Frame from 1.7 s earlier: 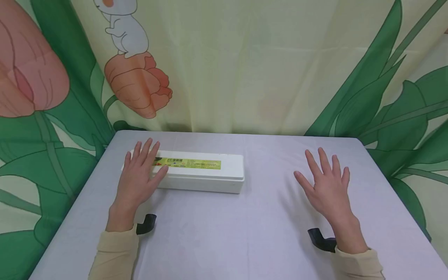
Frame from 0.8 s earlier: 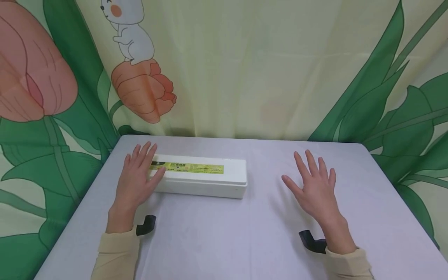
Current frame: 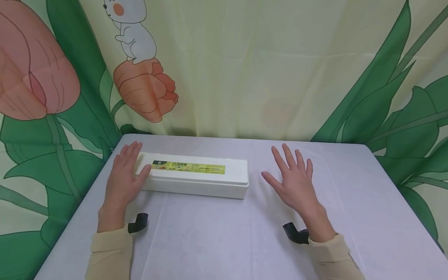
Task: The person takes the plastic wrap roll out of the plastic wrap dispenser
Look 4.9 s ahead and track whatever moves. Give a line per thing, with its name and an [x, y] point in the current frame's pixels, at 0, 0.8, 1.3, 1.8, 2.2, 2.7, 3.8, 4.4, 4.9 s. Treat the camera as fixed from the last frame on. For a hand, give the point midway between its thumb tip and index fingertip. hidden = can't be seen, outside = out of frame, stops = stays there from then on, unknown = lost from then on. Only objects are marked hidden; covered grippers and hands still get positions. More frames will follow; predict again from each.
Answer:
white dispenser lid with yellow-green label: [189, 167] [189, 167] [189, 167] [189, 167] [188, 168] [188, 167] [250, 161] [275, 168] [291, 170]
left hand: [145, 155] [136, 158] [135, 160] [138, 163] [141, 165] [141, 165] [149, 161] stops
right hand: [271, 162] [246, 160] [227, 164] [217, 171] [217, 173] [218, 172] [280, 175] [306, 186] [320, 189]

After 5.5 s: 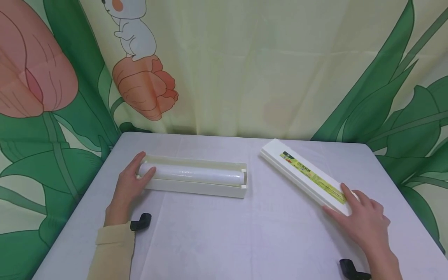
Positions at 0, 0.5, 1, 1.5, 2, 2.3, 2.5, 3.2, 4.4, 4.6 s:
white dispenser lid with yellow-green label: [309, 174] [316, 178] [316, 184] [314, 187] stops
right hand: [337, 195] [344, 199] [343, 209] [339, 219] [333, 208] [320, 200] [313, 196] [286, 180] [253, 167] [244, 169]

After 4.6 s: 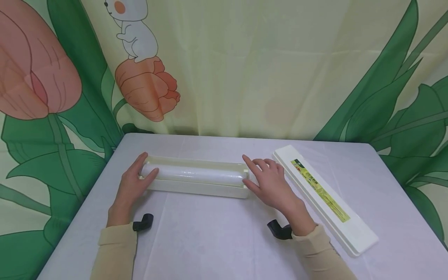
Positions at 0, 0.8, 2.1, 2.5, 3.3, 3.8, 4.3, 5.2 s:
right hand: [246, 169] [240, 173] [236, 177] [240, 172] [241, 173] [235, 172] [226, 173] [227, 173]

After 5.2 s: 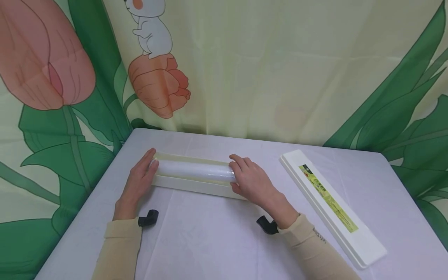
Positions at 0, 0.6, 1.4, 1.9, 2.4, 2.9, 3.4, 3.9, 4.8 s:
plastic wrap roll: [201, 170] [201, 172] [202, 171] [206, 166] [215, 158] [222, 149] [231, 143] [252, 146] [283, 168]
right hand: [235, 174] [227, 177] [226, 177] [237, 175] [246, 172] [255, 168] [266, 165] [285, 170] [308, 195]

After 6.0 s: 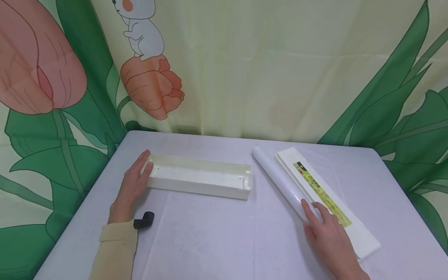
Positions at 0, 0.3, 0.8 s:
right hand: [308, 215] [304, 220] [298, 225]

